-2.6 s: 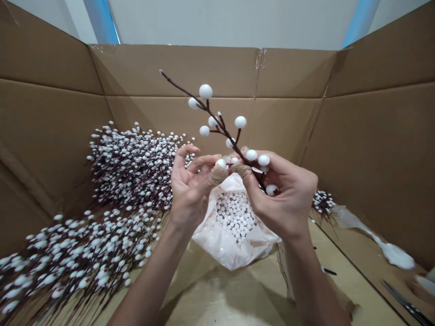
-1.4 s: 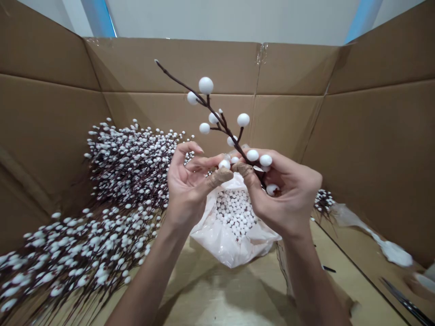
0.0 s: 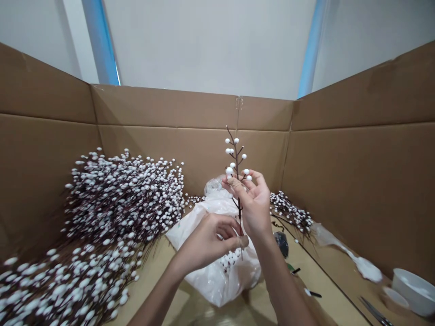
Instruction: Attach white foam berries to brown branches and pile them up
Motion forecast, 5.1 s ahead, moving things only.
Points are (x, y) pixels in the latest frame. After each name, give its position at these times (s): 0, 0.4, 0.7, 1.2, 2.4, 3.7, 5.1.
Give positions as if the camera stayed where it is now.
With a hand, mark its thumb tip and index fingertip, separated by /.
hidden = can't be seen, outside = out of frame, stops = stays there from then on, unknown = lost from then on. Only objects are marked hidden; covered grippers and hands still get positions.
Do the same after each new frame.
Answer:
brown branch with white berries: (238, 181) (234, 189) (252, 193) (250, 194) (250, 192) (231, 204) (243, 236)
white foam berry: hidden hidden hidden hidden hidden (190, 318) outside
left hand: (248, 243)/(244, 247) (241, 237)/(237, 242) (244, 243)/(243, 247) (238, 242)/(242, 241) (227, 239)/(232, 240) (188, 187)/(190, 185) outside
right hand: (232, 179)/(245, 175) (257, 171)/(246, 165) (256, 171)/(249, 174) (253, 172)/(251, 176) (247, 177)/(243, 182) (223, 189)/(226, 195) (232, 206)/(241, 214)

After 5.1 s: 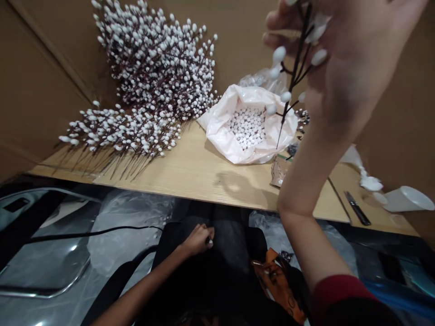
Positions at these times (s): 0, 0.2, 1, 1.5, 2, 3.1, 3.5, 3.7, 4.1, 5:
brown branch with white berries: (299, 54) outside outside outside (310, 5) (305, 14) (302, 16) (299, 17) (297, 17) (256, 29)
white foam berry: (210, 242) (211, 228) hidden outside outside outside outside outside outside hidden
left hand: (209, 243)/(211, 240) (211, 233)/(212, 232) unknown
right hand: outside outside outside outside (305, 7)/(300, 21) (300, 16)/(289, 30) (297, 18)/(285, 27) (297, 18)/(284, 29) (292, 18)/(281, 29) (252, 37)/(247, 55)

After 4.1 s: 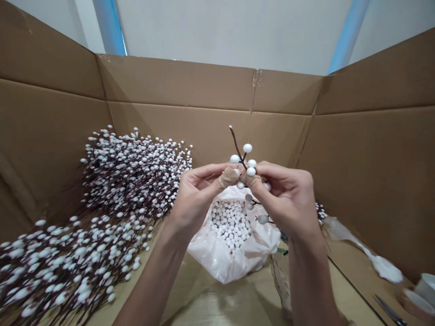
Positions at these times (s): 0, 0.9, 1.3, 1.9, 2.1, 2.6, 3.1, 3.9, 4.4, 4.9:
brown branch with white berries: (248, 178) (218, 189) (204, 195) (180, 205) (181, 207) (172, 211) (169, 237) (201, 231) (200, 234) (197, 235)
white foam berry: hidden hidden hidden hidden hidden hidden (227, 196) (254, 176) (252, 179) (245, 180)
left hand: (243, 173)/(240, 167) (208, 160)/(214, 158) (199, 160)/(204, 159) (190, 161)/(193, 161) (186, 161)/(189, 162) (181, 161)/(186, 163) (194, 169)/(199, 179) (240, 200)/(244, 206) (239, 199)/(245, 204) (240, 196)/(248, 200)
right hand: (245, 178)/(238, 185) (216, 188)/(215, 199) (204, 206)/(198, 190) (227, 219)/(219, 222) (228, 225)/(221, 227) (225, 225)/(224, 224) (226, 207)/(227, 188) (260, 168)/(248, 171) (259, 170)/(253, 176) (248, 173)/(248, 176)

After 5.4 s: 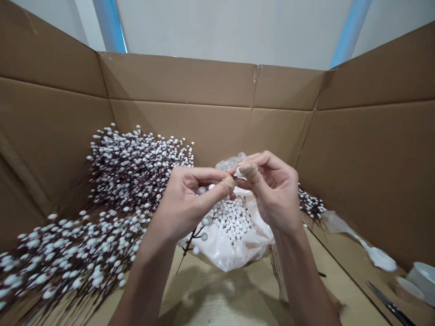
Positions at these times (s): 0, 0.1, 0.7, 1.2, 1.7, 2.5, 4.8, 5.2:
brown branch with white berries: (198, 220) (198, 220) (199, 218) (199, 217) (205, 216) (191, 207) (46, 269) outside
white foam berry: (240, 172) (240, 172) (235, 172) (233, 171) (236, 172) (198, 145) hidden hidden
left hand: (238, 184)/(245, 187) (238, 183)/(245, 187) (238, 180)/(241, 186) (237, 179)/(240, 183) (240, 181)/(243, 187) (202, 157)/(204, 158) unknown
right hand: (244, 165)/(245, 172) (242, 165)/(245, 172) (238, 167)/(244, 177) (237, 166)/(242, 176) (240, 166)/(241, 175) (202, 261)/(199, 235) outside outside

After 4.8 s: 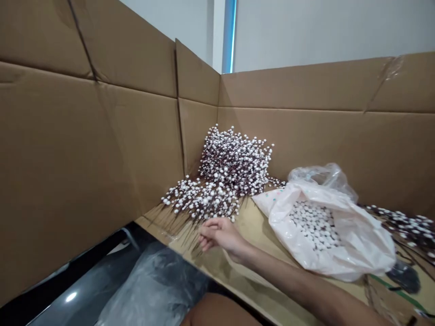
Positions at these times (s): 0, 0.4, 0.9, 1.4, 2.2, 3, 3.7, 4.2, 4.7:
brown branch with white berries: (212, 201) (177, 193) hidden hidden hidden hidden hidden hidden hidden
brown branch with a few white berries: hidden hidden hidden hidden hidden hidden outside (376, 173) (299, 181)
right hand: (197, 228)/(202, 234) (156, 202)/(155, 205) (149, 203)/(149, 204) (186, 205)/(194, 211) (426, 241)/(430, 237) (417, 225)/(428, 228) outside (356, 223)/(349, 232) (306, 224)/(299, 227)

